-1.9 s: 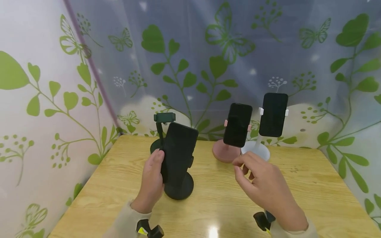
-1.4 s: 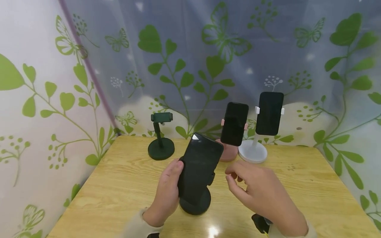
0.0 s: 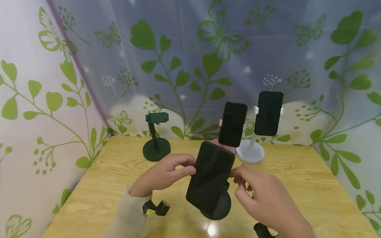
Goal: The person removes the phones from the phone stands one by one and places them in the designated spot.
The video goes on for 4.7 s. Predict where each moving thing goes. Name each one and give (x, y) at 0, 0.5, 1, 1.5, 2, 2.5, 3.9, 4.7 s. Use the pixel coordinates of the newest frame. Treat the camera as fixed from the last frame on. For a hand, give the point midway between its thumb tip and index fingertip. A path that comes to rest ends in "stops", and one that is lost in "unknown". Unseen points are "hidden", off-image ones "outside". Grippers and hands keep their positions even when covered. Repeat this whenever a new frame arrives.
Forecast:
black phone stand: (218, 205) (216, 207) (213, 208) (213, 213) (205, 201) (203, 202) stops
large black smartphone: (211, 177) (210, 178) (211, 178) (217, 182) (222, 177) stops
left hand: (197, 168) (195, 170) (196, 171) (197, 178) (202, 181) (200, 178) (203, 177) (205, 176)
right hand: (232, 180) (222, 186) (221, 187) (225, 183) (231, 176) (234, 183) (233, 160) (220, 147)

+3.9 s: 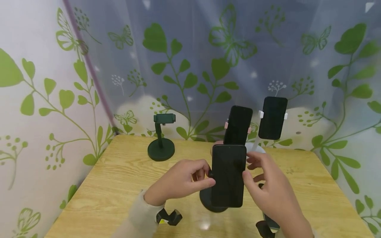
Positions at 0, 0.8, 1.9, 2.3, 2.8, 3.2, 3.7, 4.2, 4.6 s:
right hand: (240, 161) (230, 148) (212, 156) (212, 156) (212, 155) stops

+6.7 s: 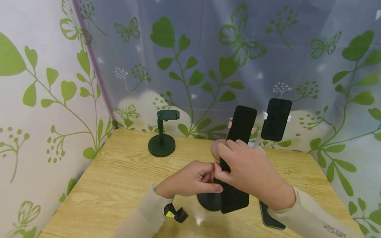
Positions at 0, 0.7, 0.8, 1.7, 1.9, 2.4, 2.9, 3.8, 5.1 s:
black phone stand: (213, 196) (215, 187) (215, 187) (216, 192) stops
left hand: (214, 183) (206, 172) (202, 168) (219, 178) (219, 178) (221, 178) (223, 178) stops

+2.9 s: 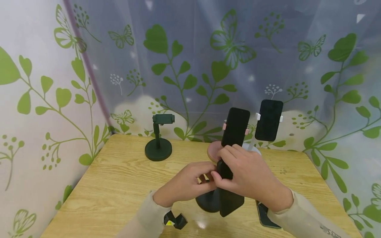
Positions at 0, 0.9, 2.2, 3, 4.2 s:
black phone stand: (211, 193) (212, 194) (212, 193) (214, 192) (218, 187)
large black smartphone: (230, 186) (232, 184) (232, 185) (233, 189) (308, 190)
right hand: (216, 164) (218, 163) (216, 162) (222, 165) (312, 165)

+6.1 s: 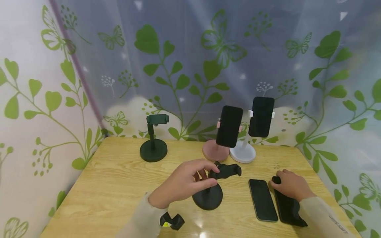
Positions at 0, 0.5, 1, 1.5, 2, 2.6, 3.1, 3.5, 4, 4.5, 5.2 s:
black phone stand: (212, 186) (211, 186) (212, 186) (212, 186) (215, 185) (216, 184) (216, 184) (217, 184) (216, 184) (214, 181) (200, 175)
large black smartphone: (288, 201) (286, 202) (284, 202) (281, 202) (287, 199) (304, 190) stops
left hand: (217, 175) (217, 175) (217, 175) (217, 174) (217, 176) (219, 178) (217, 176) (220, 179) (219, 177) (214, 171) (201, 156)
right hand: (269, 177) (269, 178) (264, 177) (260, 170) (241, 168) (246, 177) (245, 170) (250, 168) (253, 167) stops

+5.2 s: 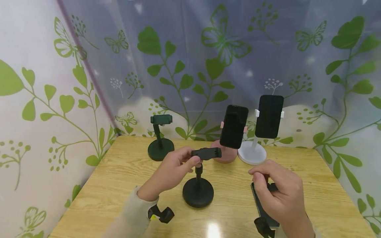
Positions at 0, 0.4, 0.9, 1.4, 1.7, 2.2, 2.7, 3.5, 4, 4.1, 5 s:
black phone stand: (199, 177) (198, 169) (195, 158) (195, 153) (196, 149) (197, 141) (196, 137) stops
left hand: (200, 157) (195, 152) (191, 141) (190, 139) (190, 135) (192, 126) (186, 121) (194, 152) (192, 154) (192, 154) (194, 157)
right hand: (251, 171) (252, 171) (252, 170) (246, 170) (241, 171) (236, 173) (235, 172) (233, 161) (231, 158) (231, 158) (232, 152)

